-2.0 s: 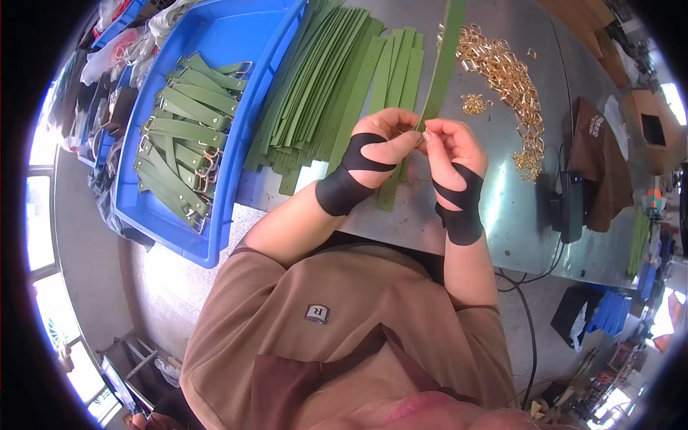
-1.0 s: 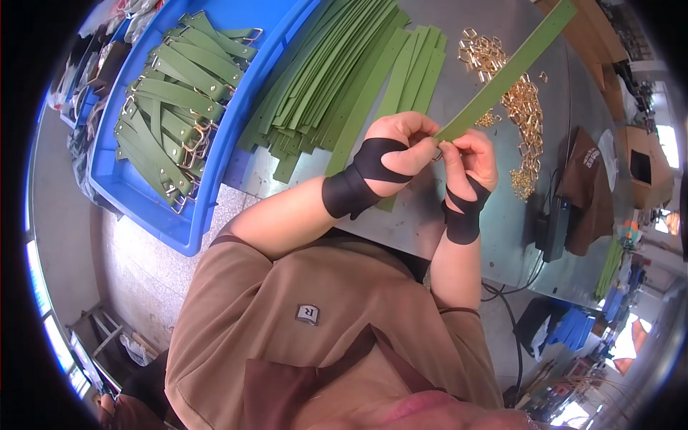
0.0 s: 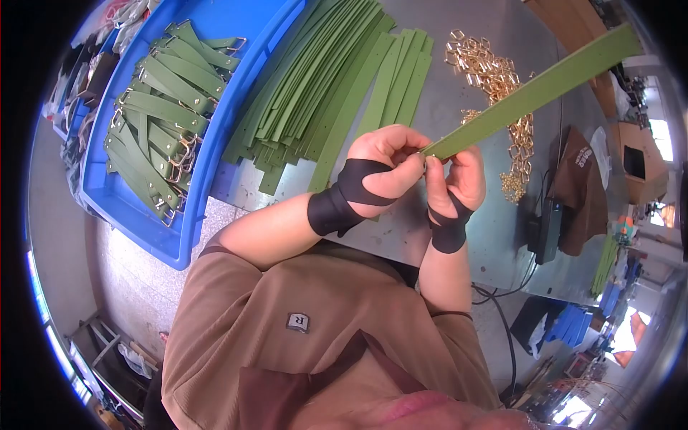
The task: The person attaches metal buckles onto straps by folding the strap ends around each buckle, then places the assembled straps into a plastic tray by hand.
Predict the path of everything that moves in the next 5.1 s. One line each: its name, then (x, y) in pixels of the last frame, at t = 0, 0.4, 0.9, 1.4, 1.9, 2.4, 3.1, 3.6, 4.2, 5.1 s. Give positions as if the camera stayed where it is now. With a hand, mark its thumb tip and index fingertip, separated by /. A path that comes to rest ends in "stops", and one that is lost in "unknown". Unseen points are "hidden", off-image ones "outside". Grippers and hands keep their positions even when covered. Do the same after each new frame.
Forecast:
green strap: (529, 98) (529, 102) (550, 165) (505, 124) (498, 130) (489, 123) (497, 142) (505, 141) (527, 140) (429, 190)
gold metal buckle: (424, 162) (423, 161) (423, 159) (420, 149) (421, 147) (427, 153) (414, 142) (414, 157) (408, 174) (409, 173)
left hand: (419, 156)/(428, 150) (418, 157)/(428, 152) (411, 151)/(422, 144) (425, 154)/(427, 143) (425, 157)/(424, 163) (425, 161)/(424, 159) (424, 152)/(429, 152) (422, 141)/(424, 151) (426, 159)/(425, 166) (411, 182)/(418, 167)
right hand: (427, 157)/(442, 147) (430, 159)/(442, 150) (429, 154)/(436, 148) (439, 151)/(438, 143) (446, 155)/(444, 143) (444, 155)/(440, 146) (443, 153)/(437, 142) (446, 149)/(437, 149) (442, 158)/(434, 156) (438, 196)/(441, 202)

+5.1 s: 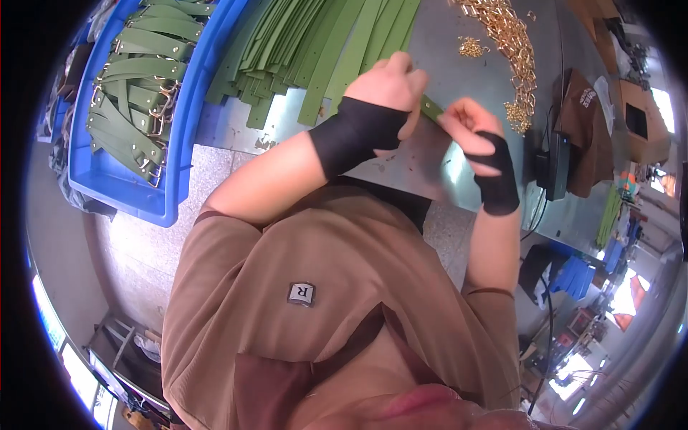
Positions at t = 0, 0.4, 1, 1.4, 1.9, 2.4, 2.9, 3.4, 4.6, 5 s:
green strap: (432, 110) (460, 135) (459, 125) (437, 116) (459, 78) (496, 98) (431, 33) (426, 36) (408, 33) (407, 27)
gold metal buckle: (408, 92) (409, 94) (409, 91) (419, 97) (349, 210) outside outside outside outside outside
gold metal buckle: hidden hidden hidden hidden hidden hidden hidden hidden (453, 85) (418, 141)
left hand: (412, 100)/(418, 85) (394, 139)/(408, 120) (393, 134)/(407, 117) (406, 111)/(422, 102) (493, 29)/(500, 61) (502, 80)/(481, 83) (424, 80)/(410, 102) (423, 79)/(423, 90) (411, 80)/(404, 85) (407, 70)/(403, 76)
right hand: (442, 116)/(446, 123) (429, 103)/(439, 111) (425, 107)/(439, 110) (445, 129)/(453, 118) (400, 172)/(405, 170) (531, 109)/(521, 101) (440, 96)/(435, 75) (518, 88)/(526, 88) (487, 79)/(490, 62) (419, 144)/(423, 116)

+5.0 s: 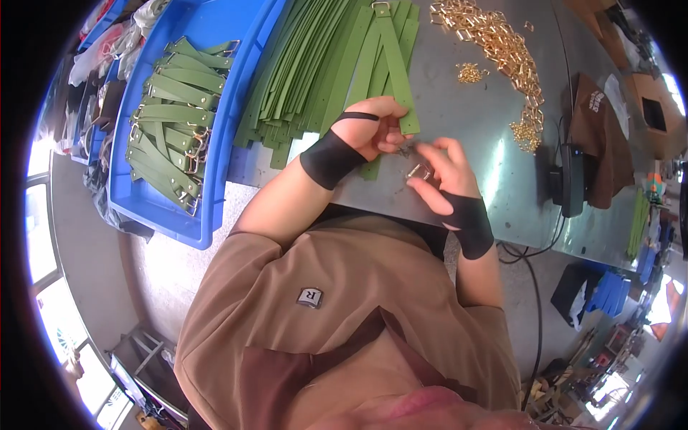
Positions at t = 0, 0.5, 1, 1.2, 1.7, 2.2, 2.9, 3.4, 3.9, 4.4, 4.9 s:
green strap: (397, 67) (400, 73) (400, 76) (400, 75) (404, 72) (409, 70) (418, 64) (400, 57) stops
gold metal buckle: (381, 9) (386, 18) (379, 16) (381, 17) (376, 18) (373, 23) (397, 18) (377, 12) (385, 11) (396, 10) (394, 12)
gold metal buckle: (418, 173) (423, 172) (415, 145) (413, 137) (414, 131) (417, 143) (417, 136) (407, 123) (408, 120) (412, 123) (410, 125)
left hand: (402, 108)/(400, 113) (407, 108)/(398, 116) (407, 113)/(402, 120) (406, 118)/(400, 126) (408, 121)/(406, 133) (404, 127)/(409, 141) (412, 121)/(415, 123) (401, 103)/(399, 109) (400, 105)/(402, 111) (404, 108)/(402, 107) (402, 104)/(397, 106)
right hand: (422, 175)/(423, 149) (421, 177)/(424, 163) (427, 150)/(430, 145) (424, 141)/(425, 133) (424, 143)/(423, 133) (422, 124)/(420, 122) (424, 116)/(427, 119) (418, 122)/(416, 122) (415, 109)/(413, 106) (417, 108)/(413, 111) (415, 113)/(416, 113)

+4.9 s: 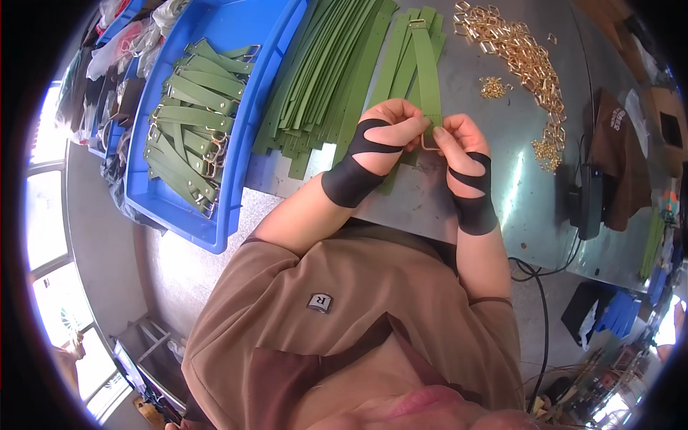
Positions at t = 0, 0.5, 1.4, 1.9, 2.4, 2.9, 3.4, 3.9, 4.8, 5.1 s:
green strap: (427, 71) (427, 72) (424, 74) (427, 77) (424, 70) (427, 69) (428, 71) (406, 102) (411, 87) (415, 96)
gold metal buckle: (417, 24) (421, 23) (409, 19) (408, 23) (398, 23) (396, 28) (384, 34) stops
gold metal buckle: (431, 143) (430, 143) (430, 142) (434, 145) (434, 145) (436, 145) (436, 138) (439, 144) (442, 155) (450, 156)
left hand: (423, 120)/(418, 122) (422, 120)/(421, 125) (422, 121)/(419, 124) (428, 123)/(425, 126) (426, 121)/(427, 125) (428, 125)/(430, 126) (428, 123)/(431, 123) (427, 122)/(426, 135) (432, 133)/(440, 137) (433, 136)/(442, 136)
right hand: (437, 130)/(437, 130) (436, 130)/(438, 134) (505, 97)/(502, 96) (454, 143)/(452, 133) (442, 133)/(440, 127) (442, 130)/(447, 117) (441, 128)/(441, 124) (436, 143)/(436, 136) (446, 146)/(441, 145) (542, 175)/(548, 170)

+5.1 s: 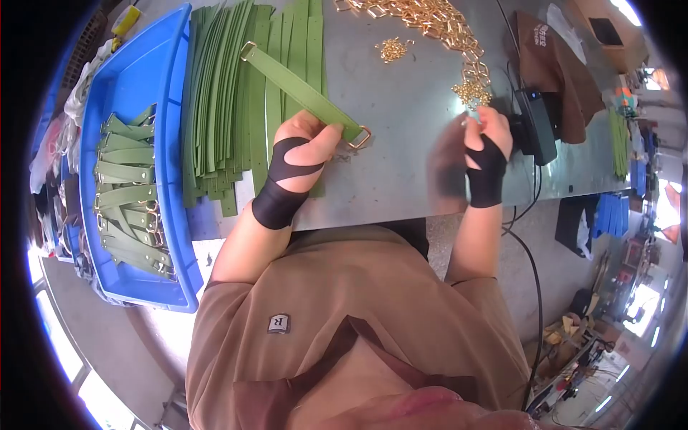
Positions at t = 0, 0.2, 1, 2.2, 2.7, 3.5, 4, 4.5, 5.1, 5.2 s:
green strap: (303, 94) (304, 92) (298, 85) (297, 79) (297, 80) (304, 81) (304, 84) (306, 81) (316, 71) (318, 70)
gold metal buckle: (248, 51) (250, 49) (236, 54) (233, 64) (233, 67) (234, 69) (239, 68) (243, 63) (271, 38) (275, 35)
gold metal buckle: (360, 138) (361, 138) (356, 138) hidden hidden (351, 142) (355, 140) (349, 142) (342, 145) (337, 150)
left hand: (335, 125)/(345, 121) (334, 125)/(344, 124) (335, 124)/(344, 123) (332, 127)/(341, 123) (332, 129)/(339, 124) (333, 133)/(336, 134) (336, 130)/(343, 127) (340, 138)/(340, 133) (326, 122)/(329, 121) (324, 120)/(326, 118)
right hand: (473, 118)/(478, 109) (481, 113)/(481, 106) (370, 127)/(367, 121) (354, 132)/(355, 123) (351, 128)/(352, 114) (352, 131)/(351, 125) (357, 133)/(353, 125) (358, 133)/(352, 127) (341, 129)/(340, 130) (340, 132)/(337, 134)

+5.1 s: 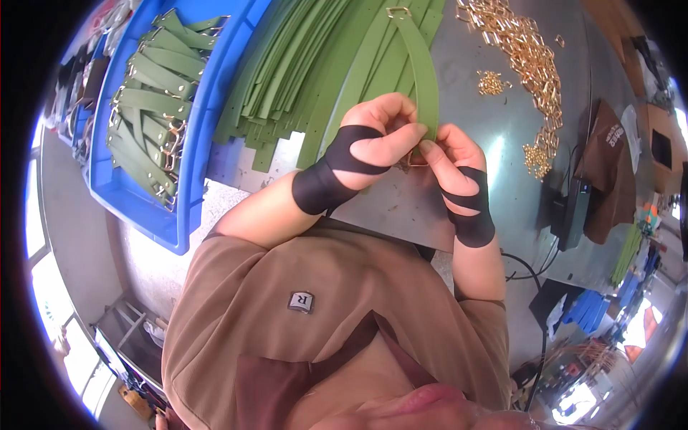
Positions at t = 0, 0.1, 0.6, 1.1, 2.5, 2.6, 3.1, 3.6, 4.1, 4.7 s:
green strap: (424, 71) (426, 71) (457, 80) (166, 57) (164, 80) stops
green strap: hidden hidden (396, 76) (396, 76) (430, 63) (430, 64) (429, 54) (420, 54) (418, 54) (429, 64)
gold metal buckle: (399, 13) (405, 13) (416, 49) hidden hidden hidden hidden hidden hidden hidden
gold metal buckle: hidden hidden hidden hidden hidden hidden (543, 100) (443, 144) (441, 154) (428, 145)
left hand: (413, 129)/(417, 129) (412, 126)/(414, 124) (422, 135)/(426, 124) (153, 85)/(153, 76) (424, 110)/(409, 119) (422, 111)/(412, 123) (433, 115)/(424, 127) (431, 110)/(428, 116) (427, 108)/(422, 116) (428, 118)/(416, 125)
right hand: (423, 142)/(420, 142) (421, 145)/(416, 145) (423, 139)/(412, 120) (385, 138)/(398, 106) (541, 113)/(548, 106) (543, 108)/(549, 104) (548, 100)/(543, 99) (462, 150)/(453, 148) (453, 157)/(455, 146) (446, 149)/(448, 139)

